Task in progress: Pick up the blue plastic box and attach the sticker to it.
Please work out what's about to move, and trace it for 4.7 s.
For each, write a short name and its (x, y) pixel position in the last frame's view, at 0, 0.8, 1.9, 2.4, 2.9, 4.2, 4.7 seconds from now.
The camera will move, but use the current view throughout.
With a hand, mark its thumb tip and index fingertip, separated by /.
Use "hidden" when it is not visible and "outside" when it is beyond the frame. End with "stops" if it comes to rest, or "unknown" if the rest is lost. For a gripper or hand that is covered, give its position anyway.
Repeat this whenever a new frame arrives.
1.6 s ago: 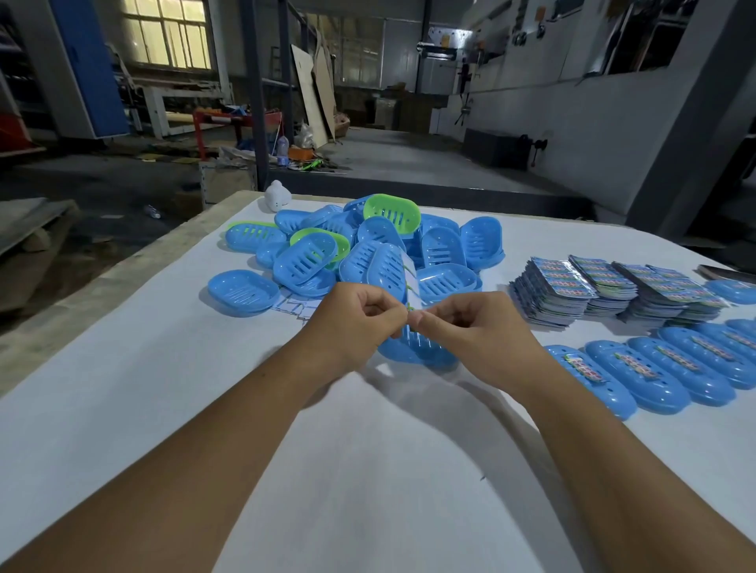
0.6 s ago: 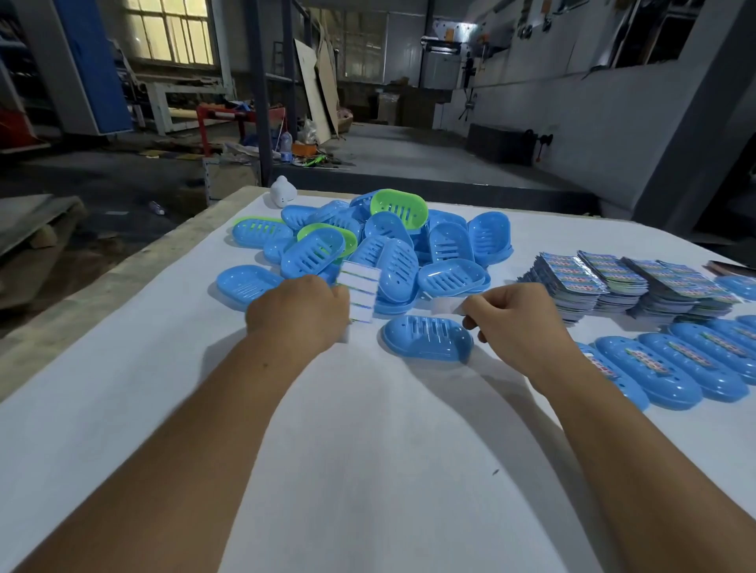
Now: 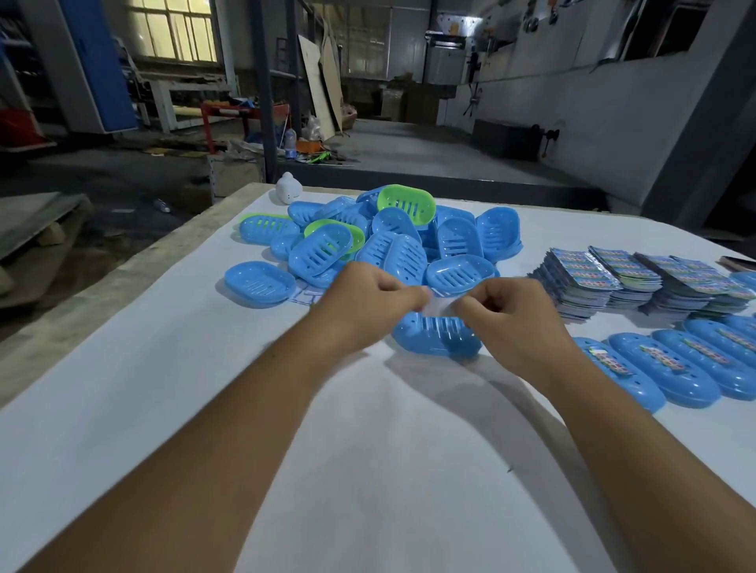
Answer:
blue plastic soap box: (436, 336) (436, 336) (447, 341) (443, 333) (569, 377) (625, 364) (625, 364)
blue plastic soap box: (404, 260) (404, 260) (404, 260) (404, 260) (404, 260) (452, 300) (464, 336)
white sticker backing sheet: (350, 300) (326, 317) stops
small colorful sticker: (438, 304) (441, 300) (439, 323) (442, 324) hidden hidden hidden
left hand: (429, 290)/(410, 310) (437, 293)/(436, 303) (433, 311)/(414, 321) (406, 279)/(405, 291) (406, 292)/(404, 303) (414, 272)/(423, 274) (448, 343)/(433, 313)
right hand: (460, 304)/(471, 324) (448, 297)/(456, 320) (439, 315)/(467, 338) (425, 347)/(413, 309) (519, 363)/(532, 335) (450, 338)/(452, 267) (467, 336)/(465, 298)

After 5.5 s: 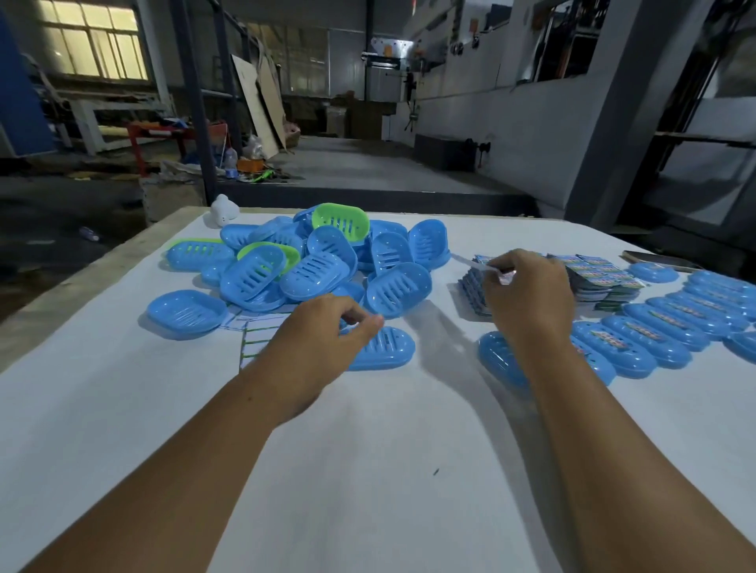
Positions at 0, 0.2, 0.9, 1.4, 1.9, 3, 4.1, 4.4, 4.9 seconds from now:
colorful sticker sheet: (482, 266) (386, 293) (379, 332) (384, 334) (385, 339) (375, 343) (359, 330) stops
left hand: (381, 317)/(368, 329) (355, 276)/(363, 307) (352, 296)/(354, 311) (356, 301)/(359, 314) (367, 302)/(369, 312) (375, 311)/(374, 302) (375, 288)/(368, 296) (373, 289)/(367, 298) (365, 294)/(367, 301)
right hand: (496, 267)/(490, 267) (401, 303)/(404, 304) (389, 297)/(403, 294) (391, 298)/(397, 296) (376, 297)/(376, 312) (386, 292)/(376, 311) (385, 290)/(371, 308) (382, 291)/(371, 311) (381, 291)/(373, 315)

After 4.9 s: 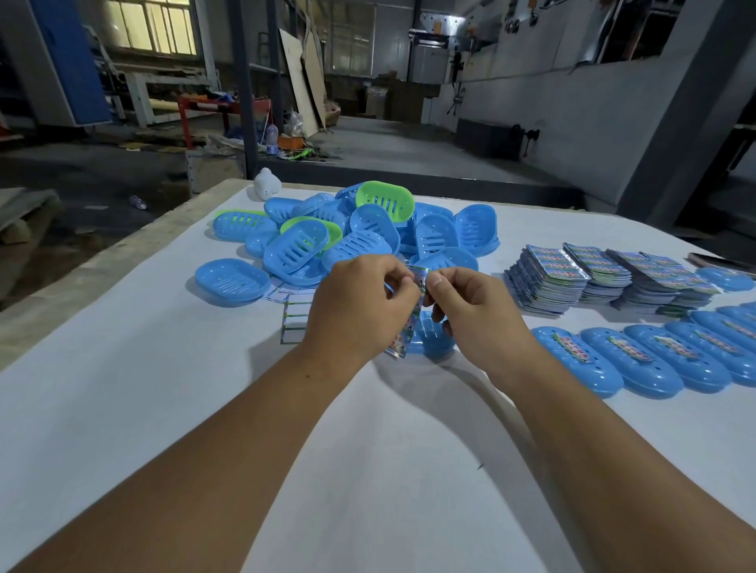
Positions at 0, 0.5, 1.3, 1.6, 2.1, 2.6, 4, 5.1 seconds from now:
colorful sticker sheet: (409, 313) (417, 288) (423, 299) (407, 290) (365, 308) (382, 276) (333, 346) (333, 346)
small colorful sticker: hidden hidden hidden (428, 280) (407, 298) (423, 283) (412, 294) (421, 292)
left hand: (415, 275)/(415, 283) (401, 278)/(403, 282) (413, 276)/(417, 290) (381, 270)/(381, 286) (342, 274)/(322, 292) (353, 247)/(354, 263) (380, 290)/(372, 302) (405, 294)/(397, 309)
right hand: (430, 274)/(420, 297) (444, 263)/(432, 271) (425, 279)/(420, 297) (445, 281)/(437, 300) (434, 296)/(440, 322) (444, 283)/(439, 307) (435, 297)/(442, 315) (432, 283)/(432, 303)

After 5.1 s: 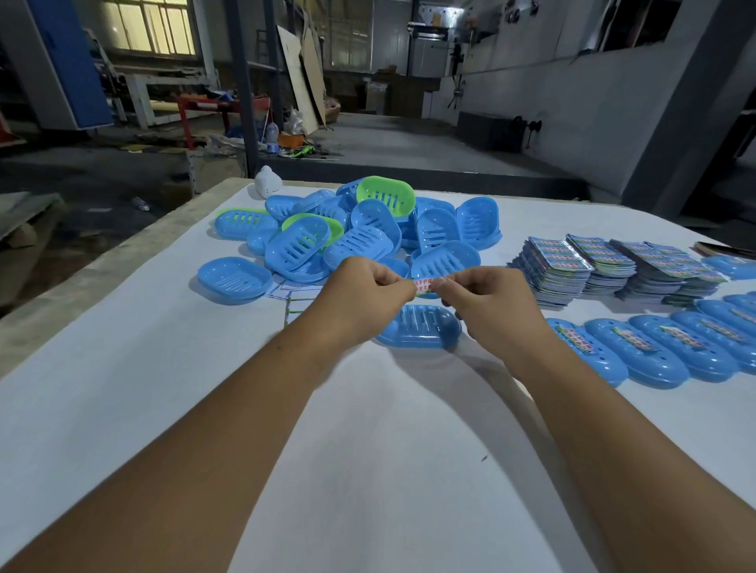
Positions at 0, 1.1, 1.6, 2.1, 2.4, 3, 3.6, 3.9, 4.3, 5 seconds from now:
blue plastic soap box: (418, 326) (417, 329) (416, 325) (537, 367) (580, 370) (598, 353) stops
blue plastic soap box: (393, 267) (393, 267) (393, 267) (393, 267) (393, 267) (386, 267) (418, 291) (430, 316) stops
colorful sticker sheet: (336, 341) (336, 341) (336, 341) (336, 341) (336, 341) (336, 341) (336, 341) (329, 340) (335, 333) (431, 276)
small colorful sticker: (423, 286) (418, 315) (425, 312) (481, 323) (515, 330) (586, 344) stops
left hand: (407, 288)/(399, 303) (400, 306)/(369, 312) (396, 294)/(380, 297) (378, 298)/(374, 306) (375, 294)/(373, 300) (379, 275)/(370, 275) (369, 255)/(371, 288) (343, 329)/(333, 307) (361, 307)/(347, 302) (407, 290)/(395, 267)
right hand: (434, 276)/(434, 297) (433, 308)/(453, 325) (410, 315)/(408, 286) (488, 345)/(532, 344) (548, 329)/(522, 323) (446, 305)/(442, 285) (413, 320)/(424, 277) (420, 335)/(436, 300) (422, 307)/(436, 278) (437, 275)/(445, 255)

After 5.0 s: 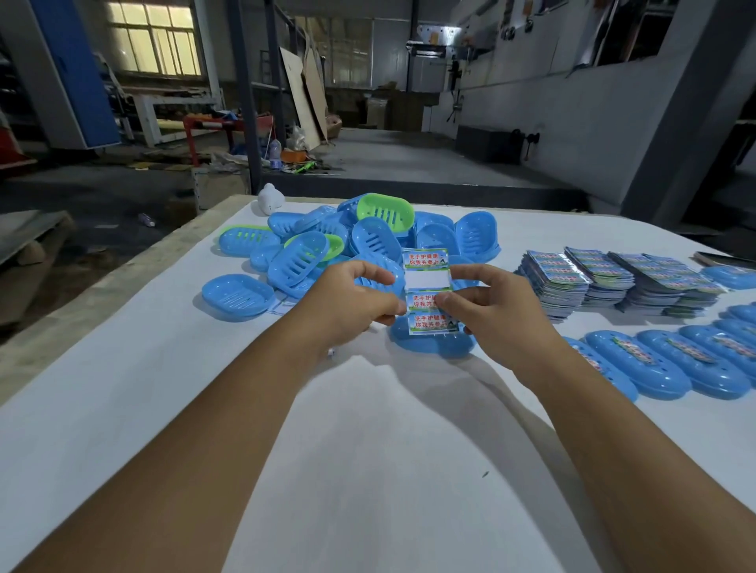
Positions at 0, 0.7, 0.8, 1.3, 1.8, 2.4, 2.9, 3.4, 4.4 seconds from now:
colorful sticker sheet: (429, 292) (425, 295) (423, 298) (416, 296) (383, 302) (349, 353) hidden hidden (339, 342)
small colorful sticker: hidden hidden hidden hidden (422, 312) (429, 308) (430, 307) (429, 297) (438, 323)
left hand: (406, 305)/(394, 283) (403, 303)/(392, 285) (402, 301)/(393, 285) (415, 303)/(399, 291) (356, 296)/(366, 296) (370, 314)/(360, 317) (429, 300)/(433, 309) (416, 288)/(418, 298) (428, 315)/(410, 321)
right hand: (435, 290)/(443, 270) (428, 298)/(443, 279) (425, 302)/(454, 286) (419, 302)/(422, 324) (448, 312)/(474, 337) (444, 305)/(452, 325) (436, 302)/(447, 322) (442, 293)/(448, 308) (444, 316)/(469, 335)

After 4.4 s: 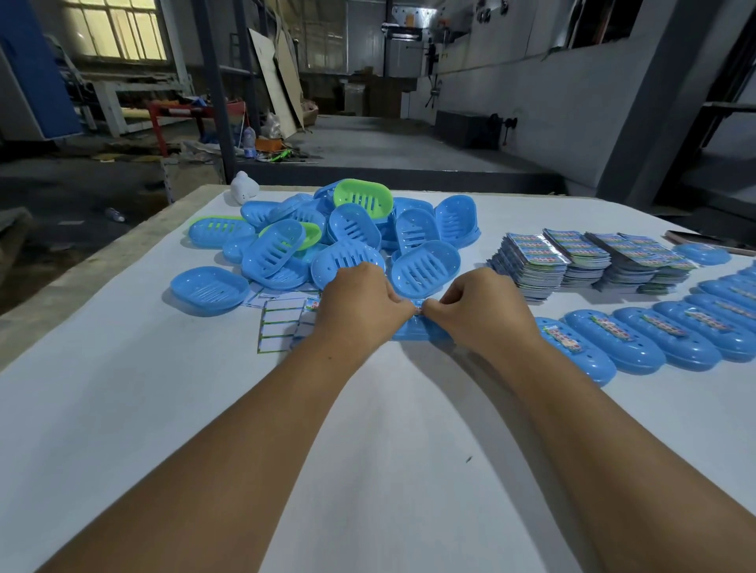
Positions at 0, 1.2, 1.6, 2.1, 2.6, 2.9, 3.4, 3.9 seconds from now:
blue plastic soap box: (418, 324) (566, 363) (570, 356) (577, 345) stops
blue plastic soap box: (209, 289) (209, 289) (209, 289) (294, 287) (388, 285) (392, 308) (405, 322) (409, 326)
colorful sticker sheet: (307, 321) (307, 321) (307, 321) (307, 321) (307, 321) (307, 321) (317, 329) (371, 280)
small colorful sticker: (418, 308) hidden hidden hidden (567, 335) stops
left hand: (409, 302)/(390, 308) (356, 272)/(354, 279) (296, 274)/(292, 267) (235, 273)/(234, 253) (350, 266)/(364, 267) (351, 279)/(361, 291) (328, 319)/(296, 294) (368, 269)/(365, 273)
right hand: (425, 302)/(451, 320) (525, 325)/(500, 310) (457, 318)/(448, 308) (443, 309)/(428, 296) (396, 305)/(400, 261) (399, 319)/(399, 291) (418, 323)/(408, 300) (397, 301)/(397, 277)

